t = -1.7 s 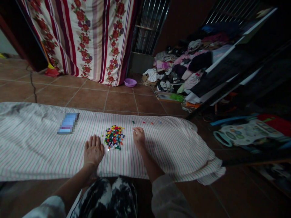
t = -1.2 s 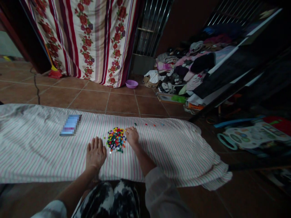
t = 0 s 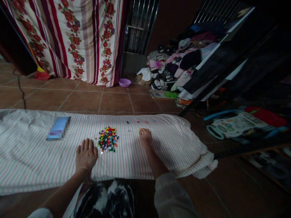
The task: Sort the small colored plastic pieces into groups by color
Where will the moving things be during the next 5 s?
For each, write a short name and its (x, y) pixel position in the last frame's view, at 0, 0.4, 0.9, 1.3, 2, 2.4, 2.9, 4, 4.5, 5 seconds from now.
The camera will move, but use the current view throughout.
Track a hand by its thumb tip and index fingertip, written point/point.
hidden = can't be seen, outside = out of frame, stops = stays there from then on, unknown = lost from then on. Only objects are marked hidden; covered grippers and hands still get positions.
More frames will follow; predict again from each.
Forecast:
small dark blue plastic piece: hidden hidden hidden hidden hidden (114, 130) (119, 131) (150, 131) stops
right hand: (141, 131)/(140, 130) (141, 131)/(140, 131) (141, 131)/(140, 131) (137, 130)/(136, 128) (116, 130)/(113, 129) (114, 131)/(113, 129) (121, 132)/(119, 131) (151, 131)/(149, 130) (151, 132)/(150, 131) (150, 134)/(150, 131)

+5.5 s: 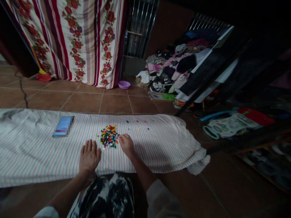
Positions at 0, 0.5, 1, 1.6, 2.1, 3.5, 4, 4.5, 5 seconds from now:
right hand: (121, 138)/(119, 138) (118, 136)/(115, 135) (118, 133)/(114, 132) (114, 135)/(111, 134) (113, 135)/(111, 135) (115, 140)/(112, 138) (111, 139)/(110, 139) stops

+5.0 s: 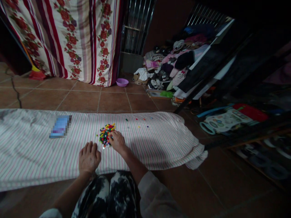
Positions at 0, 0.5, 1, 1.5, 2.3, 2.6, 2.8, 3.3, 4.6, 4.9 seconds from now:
small white plastic piece: (110, 135) (120, 136) (142, 131) (155, 127) (155, 126) hidden hidden hidden hidden hidden
right hand: (110, 137)/(109, 137) (122, 137)/(120, 136) (144, 133)/(141, 131) (156, 128)/(154, 127) (156, 128)/(153, 126) (157, 128)/(154, 125) (149, 130)/(147, 127) (119, 142)/(116, 142) (118, 143)/(116, 140) (117, 143)/(115, 141)

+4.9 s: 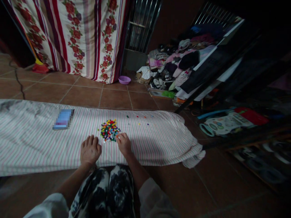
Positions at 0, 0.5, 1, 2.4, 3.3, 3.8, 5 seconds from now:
right hand: (118, 138)/(116, 136) (119, 138)/(116, 137) (119, 138)/(117, 136) (106, 137)/(104, 132) (103, 133)/(101, 132) (100, 131)/(100, 133) (114, 134)/(111, 133)

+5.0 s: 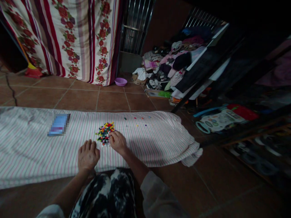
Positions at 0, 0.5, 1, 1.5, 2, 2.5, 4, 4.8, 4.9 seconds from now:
small dark green plastic piece: (110, 135) (130, 134) stops
right hand: (112, 137)/(109, 136) (132, 136)/(129, 134) stops

